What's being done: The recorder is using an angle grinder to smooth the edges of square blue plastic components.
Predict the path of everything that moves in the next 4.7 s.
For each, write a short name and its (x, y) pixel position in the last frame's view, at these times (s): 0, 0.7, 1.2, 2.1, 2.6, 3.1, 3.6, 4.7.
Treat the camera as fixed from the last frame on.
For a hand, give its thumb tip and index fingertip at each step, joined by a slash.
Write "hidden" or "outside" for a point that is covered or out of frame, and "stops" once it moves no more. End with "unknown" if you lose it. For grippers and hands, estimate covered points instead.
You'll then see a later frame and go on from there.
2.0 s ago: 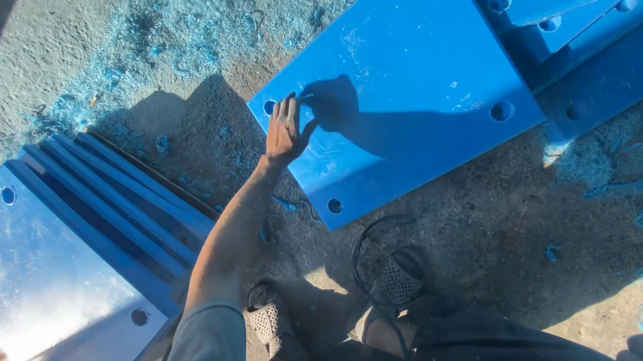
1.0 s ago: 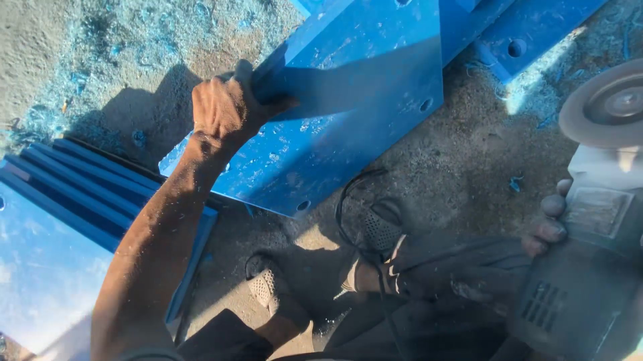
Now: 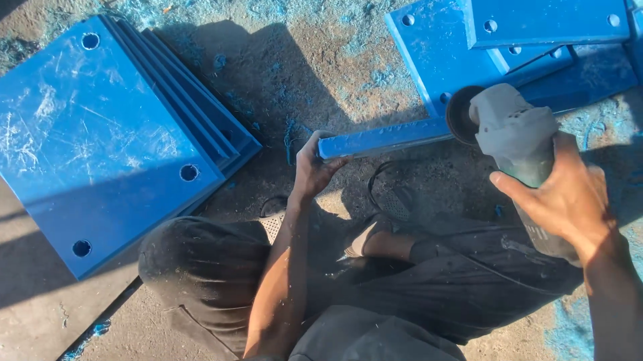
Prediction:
square blue plastic plate with holes: (432, 130) (461, 117) (483, 114) (484, 117) (470, 117) (478, 117) (460, 122) (405, 134)
gray corded angle grinder: (524, 155) (417, 160) (442, 157) (442, 162) (413, 159) (429, 150) (405, 164) (486, 161)
right hand: (500, 182)/(546, 142) (405, 191)/(436, 137) (424, 191)/(461, 140) (427, 197)/(468, 143) (411, 195)/(447, 138) (416, 185)/(455, 126) (395, 194)/(427, 140) (468, 187)/(517, 147)

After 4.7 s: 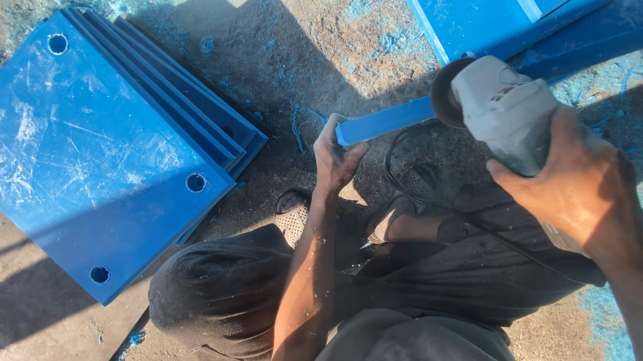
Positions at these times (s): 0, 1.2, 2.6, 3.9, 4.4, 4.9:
square blue plastic plate with holes: (422, 110) (459, 101) (479, 83) (499, 80) (496, 85) (490, 85)
gray corded angle grinder: (524, 135) (561, 121) outside outside outside (630, 61)
left hand: (368, 140)/(354, 130) (370, 138)/(357, 130) (368, 130)/(356, 123) (397, 142)/(387, 121) (399, 143)/(386, 115) (395, 145)/(384, 121)
right hand: (503, 168)/(564, 116) (531, 152)/(598, 115) (619, 110)/outside (632, 73)/outside (609, 90)/outside (596, 101)/outside

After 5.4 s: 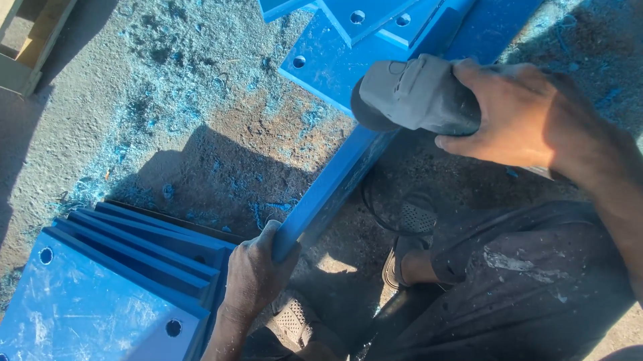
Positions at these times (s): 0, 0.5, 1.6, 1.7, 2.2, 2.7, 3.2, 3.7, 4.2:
square blue plastic plate with holes: (357, 155) (371, 143) (367, 144) (366, 144) (366, 141) (365, 150) (297, 239) (301, 244) (324, 198)
gray corded angle grinder: (447, 100) (494, 29) (502, 21) (500, 21) (493, 24) (465, 95) (351, 195) (329, 215) (388, 167)
left hand: (297, 249)/(283, 232) (300, 245)/(287, 228) (297, 250)/(282, 232) (297, 250)/(283, 235) (296, 251)/(282, 238) (294, 256)/(283, 242) (298, 261)/(284, 245) (302, 269)/(285, 246) (290, 266)/(279, 246)
right hand: (450, 142)/(468, 70) (480, 75)/(518, 13) (482, 59)/(521, 3) (480, 58)/outside (477, 57)/(511, 8) (458, 138)/(493, 69) (363, 233)/(351, 161) (353, 259)/(313, 187) (397, 206)/(390, 140)

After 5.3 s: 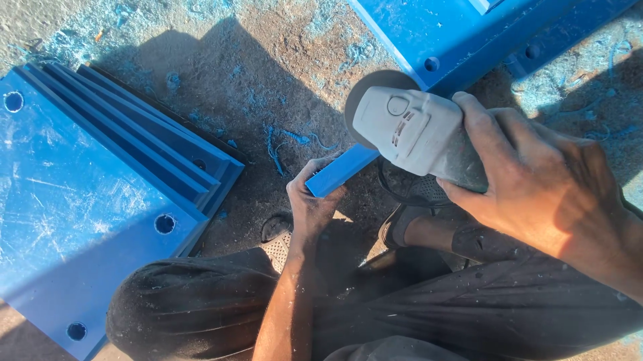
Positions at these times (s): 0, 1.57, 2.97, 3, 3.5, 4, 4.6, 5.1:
square blue plastic plate with holes: (352, 163) (457, 80) (472, 75) (473, 73) (496, 88) (545, 69) (511, 45) (417, 102)
gray corded angle grinder: (452, 142) outside outside outside outside outside outside outside
left hand: (346, 184)/(338, 160) (346, 178)/(340, 159) (358, 176)/(338, 162) (359, 177)/(339, 161) (371, 164)/(351, 152) (569, 29)/outside (430, 91)/(379, 49) (373, 134)/(323, 90)
right hand: (455, 183)/(472, 90) outside unknown

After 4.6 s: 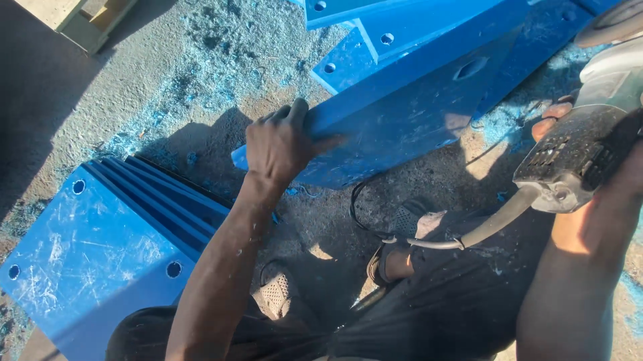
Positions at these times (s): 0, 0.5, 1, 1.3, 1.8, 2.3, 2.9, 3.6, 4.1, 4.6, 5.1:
square blue plastic plate with holes: (397, 110) (329, 158) (303, 160) (296, 163) (270, 215) (274, 208) (283, 177) (278, 188) (319, 121) (325, 116) (335, 118)
gray corded angle grinder: (598, 120) (620, 174) (541, 124) (439, 90) (294, 175) (289, 171) (293, 140) (284, 173) (282, 198) (257, 197) (275, 198)
left hand: (344, 148)/(301, 125) (299, 184)/(257, 157) (246, 196)/(222, 190) (260, 198)/(249, 185) (261, 206)/(249, 185) (262, 206)/(250, 185) (268, 206)/(255, 192) (269, 208)/(255, 196) (270, 207)/(255, 190) stops
right hand: outside/(607, 110) outside/(597, 165) (518, 144)/(536, 114) (429, 150)/(450, 76) (308, 225)/(315, 147) (307, 216)/(303, 139) (317, 198)/(294, 118) (307, 217)/(281, 132) (300, 247)/(284, 158) (273, 241)/(264, 149) (290, 243)/(284, 150)

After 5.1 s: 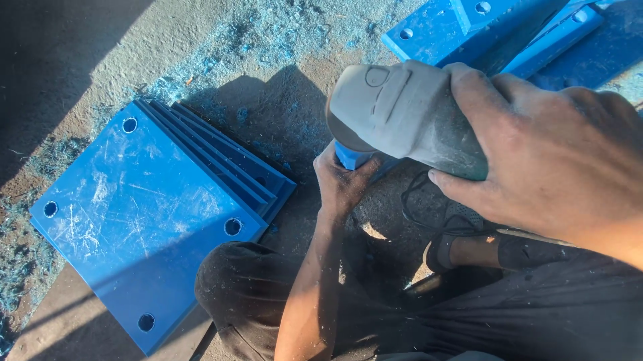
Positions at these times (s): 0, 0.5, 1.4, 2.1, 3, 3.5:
square blue plastic plate with holes: (492, 52) (391, 131) (418, 115) (438, 104) (460, 84) (455, 89)
gray corded angle grinder: (442, 125) (516, 93) (514, 69) (564, 57) outside outside
left hand: (382, 156)/(366, 136) (384, 155)/(371, 141) (384, 159)/(372, 142) (385, 166)/(378, 128) (383, 163)/(377, 128) (378, 164)/(370, 130)
right hand: (451, 176)/(473, 68) (517, 140)/(559, 53) (497, 135)/(549, 27) (550, 107)/(611, 27) (601, 41)/outside (615, 32)/outside

